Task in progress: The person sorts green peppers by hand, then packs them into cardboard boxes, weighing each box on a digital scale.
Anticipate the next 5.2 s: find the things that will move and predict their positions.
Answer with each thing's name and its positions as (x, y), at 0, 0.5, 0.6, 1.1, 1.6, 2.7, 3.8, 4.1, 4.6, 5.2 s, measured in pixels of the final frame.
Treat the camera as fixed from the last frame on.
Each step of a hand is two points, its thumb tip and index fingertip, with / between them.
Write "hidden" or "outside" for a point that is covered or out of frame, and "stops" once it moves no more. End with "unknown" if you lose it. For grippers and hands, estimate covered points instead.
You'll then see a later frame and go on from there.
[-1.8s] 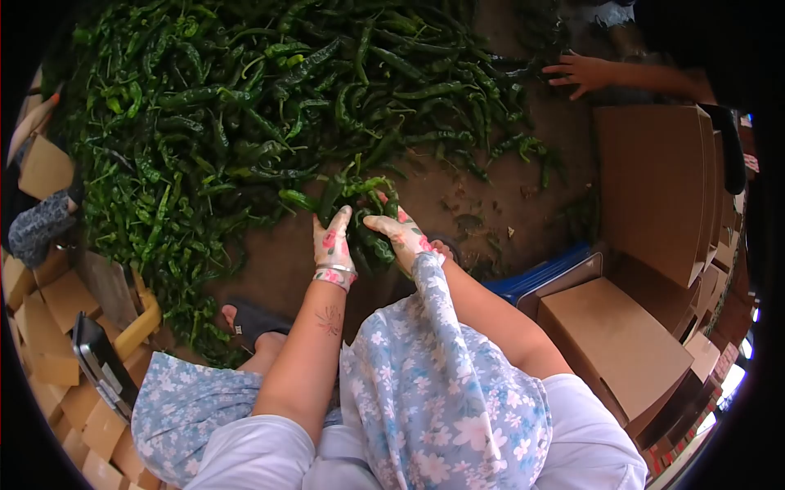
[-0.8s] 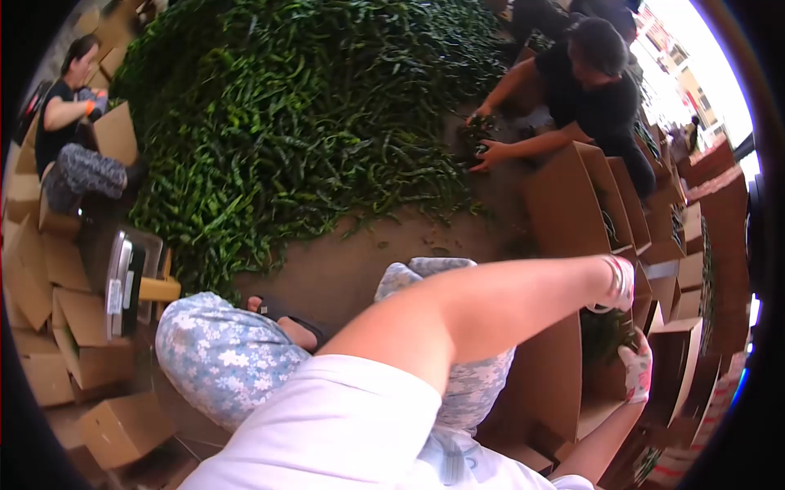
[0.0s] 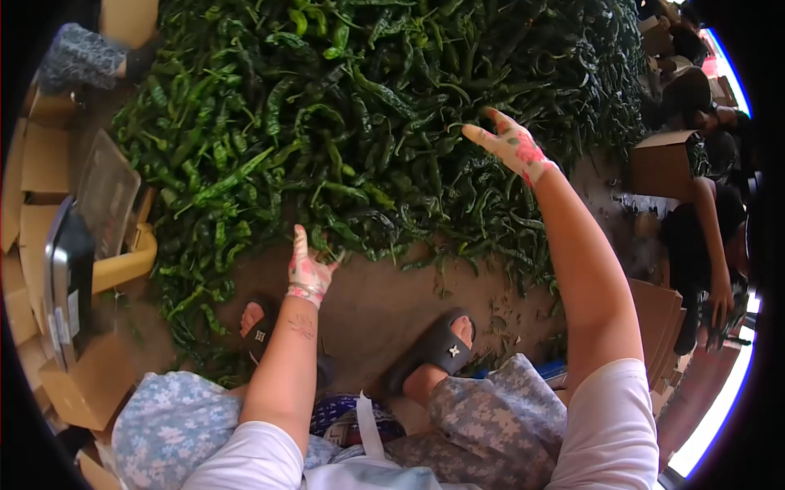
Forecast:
open cardboard box of green peppers: (534, 451) (534, 451) (534, 451) (534, 451) (534, 451) (534, 451) (528, 429) (527, 444) (534, 458) (534, 458)
blue digital scale with steel tray: (546, 371) (546, 371) (546, 371) (546, 371) (546, 371) (546, 371) (546, 371) (546, 371) (546, 371) (516, 397)
large bunch of green peppers: (368, 208) (384, 190) (383, 191) (388, 212) (671, 451) outside (565, 477) stops
left hand: (297, 225)/(314, 225) (331, 184)/(354, 187) (337, 179)/(360, 175) (360, 214)/(372, 204) unknown
right hand: (466, 139)/(488, 113) (433, 154)/(454, 130) (425, 153)/(435, 139) (415, 232)/(411, 170) unknown

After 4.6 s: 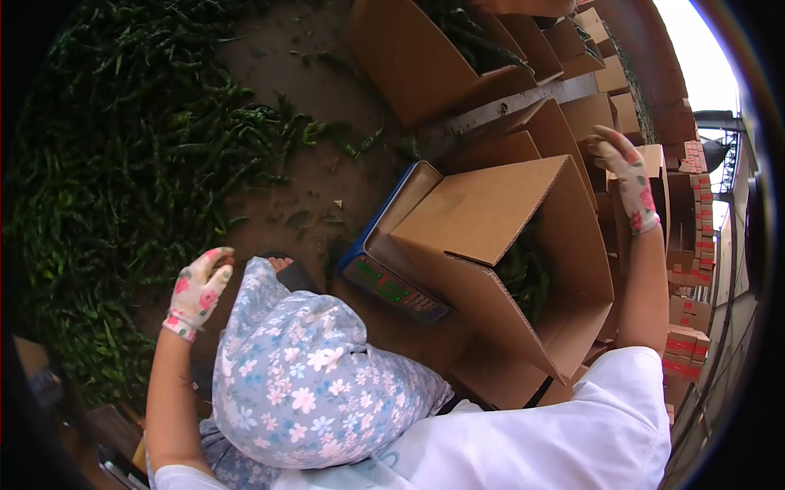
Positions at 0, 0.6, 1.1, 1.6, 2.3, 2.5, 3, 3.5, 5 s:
open cardboard box of green peppers: (503, 267) (503, 267) (477, 282) (495, 319) stops
blue digital scale with steel tray: (390, 251) (413, 245) (360, 252) (355, 236) stops
bunch of long green peppers: hidden hidden hidden hidden hidden hidden (217, 185) (196, 171) (592, 351)
left hand: (227, 271)/(228, 252) (380, 243)/(370, 243) (346, 312)/(336, 311) (234, 271)/(231, 267) (172, 278)/(161, 277) (164, 291)/(165, 301) (143, 211)/(168, 206) (142, 178)/(159, 189) (577, 393)/(589, 348)
right hand: (604, 147)/(596, 130) (487, 371)/(481, 368) (394, 355)/(389, 348) (202, 147)/(232, 118) (390, 163)/(407, 150) (354, 149)/(361, 137) (277, 141)/(270, 141) (212, 126)/(209, 128) (614, 411)/(627, 315)

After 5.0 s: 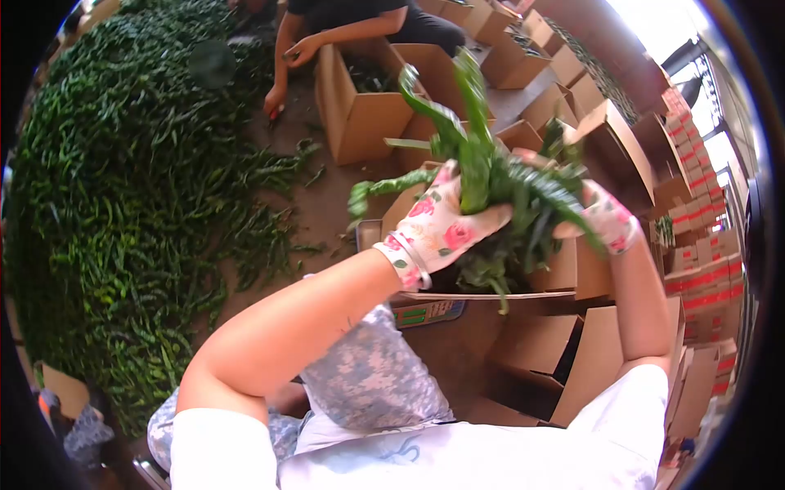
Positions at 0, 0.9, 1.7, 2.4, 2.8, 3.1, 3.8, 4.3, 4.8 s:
open brown cardboard box: (521, 141) hidden (494, 169) (493, 166) (449, 140) (419, 154) stops
bunch of long green peppers: (503, 196) hidden (477, 252) (477, 252) (477, 252) (477, 252) (477, 252) (477, 252) hidden
left hand: (503, 219)/(502, 196) (385, 223)/(393, 201) (210, 337)/(210, 319) (222, 277)/(222, 269) (220, 287)/(218, 280) (212, 305)/(209, 291) (148, 457)/(123, 421) (191, 353)/(191, 341) (279, 272)/(259, 250)
right hand: (555, 232)/(525, 174) (451, 192)/(451, 189) (463, 153)/(473, 172) (455, 151)/(462, 154) (405, 136)/(411, 139) (395, 123)/(408, 135) (339, 302)/(323, 271) (341, 254)/(350, 249) (329, 184)/(336, 167)

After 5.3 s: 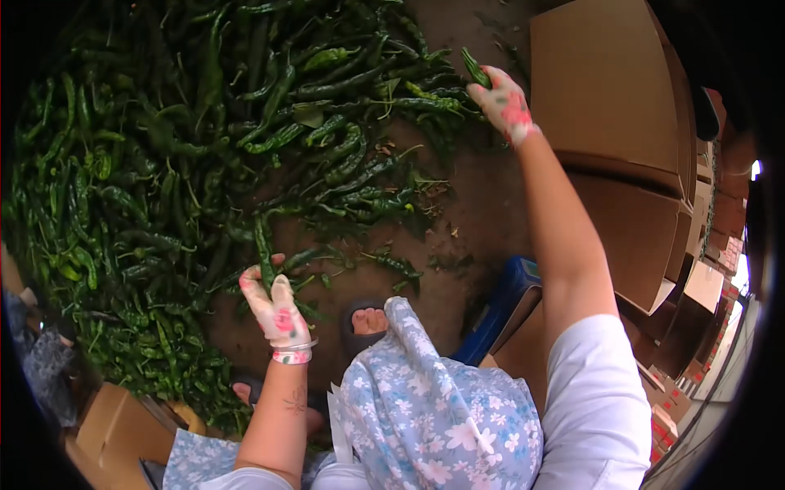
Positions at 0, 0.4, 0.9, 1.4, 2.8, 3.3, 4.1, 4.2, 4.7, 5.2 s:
open cardboard box of green peppers: (525, 358) (525, 358) (525, 358) (525, 358) (525, 358) (607, 354) (574, 337) (574, 337) (587, 342) (589, 360)
handful of green peppers: (356, 184) (359, 185) (334, 232) hidden (614, 413) (614, 413) (604, 435) (604, 435) (600, 437) (601, 444)
small dark green pepper: hidden hidden hidden hidden hidden hidden (542, 353) (544, 354) (530, 352) (642, 437)
bright green pepper: (476, 70) (391, 122) (369, 228) hidden hidden hidden hidden hidden hidden hidden
left hand: (279, 280)/(262, 265) (314, 208)/(315, 198) (288, 258)/(309, 227) unknown
right hand: (472, 87)/(480, 69) (376, 150)/(373, 127) (342, 290)/(354, 190) unknown

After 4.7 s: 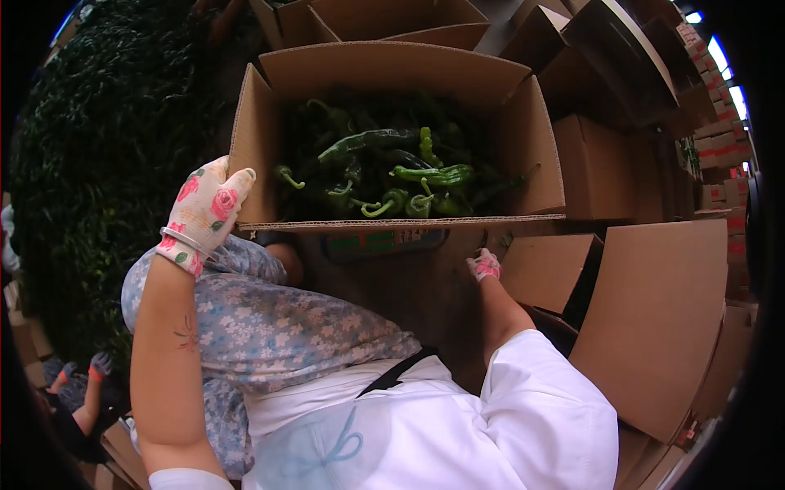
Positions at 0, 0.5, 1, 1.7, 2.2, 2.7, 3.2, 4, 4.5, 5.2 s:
open cardboard box of green peppers: (399, 147) (394, 153) (393, 150) (550, 109) (558, 161) hidden hidden hidden hidden hidden
empty cardboard box with a round hole: outside outside outside outside outside outside outside outside hidden (95, 318)
handful of green peppers: (392, 171) (399, 175) (386, 165) (558, 89) (576, 158) hidden hidden hidden hidden hidden
small dark green pepper: (483, 245) (576, 137) hidden hidden hidden hidden hidden hidden hidden hidden
left hand: (249, 175)/(246, 183) (250, 175)/(245, 180) (251, 176)/(255, 187) (492, 92)/(464, 56) (91, 447)/(85, 433) (183, 475)/(166, 478) outside outside unknown
right hand: (466, 266)/(477, 257) (585, 187)/(593, 178) (455, 217)/(466, 208) (608, 168)/(621, 166) (573, 208)/(582, 206) (413, 146)/(404, 117) (76, 364)/(71, 368) (111, 394)/(110, 395) (84, 430)/(82, 435) (69, 332)/(64, 327)

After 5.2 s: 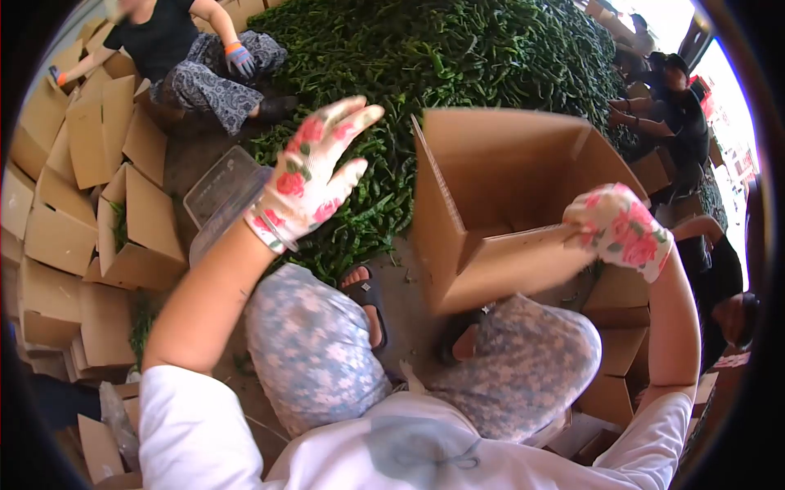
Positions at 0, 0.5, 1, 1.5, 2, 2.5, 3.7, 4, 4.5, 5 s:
empty cardboard box with a round hole: (509, 208) (464, 253) (451, 234) stops
long dark green pepper: hidden hidden hidden (360, 108) (472, 135) (653, 399) hidden hidden hidden hidden
left hand: (356, 165)/(365, 120) (295, 163)/(280, 180) (327, 142)/(319, 149) (324, 149)/(313, 158) (337, 162)/(335, 170) (326, 158)/(319, 160) (331, 143)/(323, 161) (334, 142)/(323, 155) (331, 147)/(324, 159) (331, 150)/(326, 163)
right hand: (575, 241)/(576, 225) (455, 179)/(453, 184) (438, 109)/(458, 103) (371, 114)/(375, 110) (503, 132)/(497, 130) (638, 406)/(639, 405) (434, 98)/(452, 97) (433, 98)/(450, 100) (429, 95)/(451, 100) (373, 122)/(378, 117)

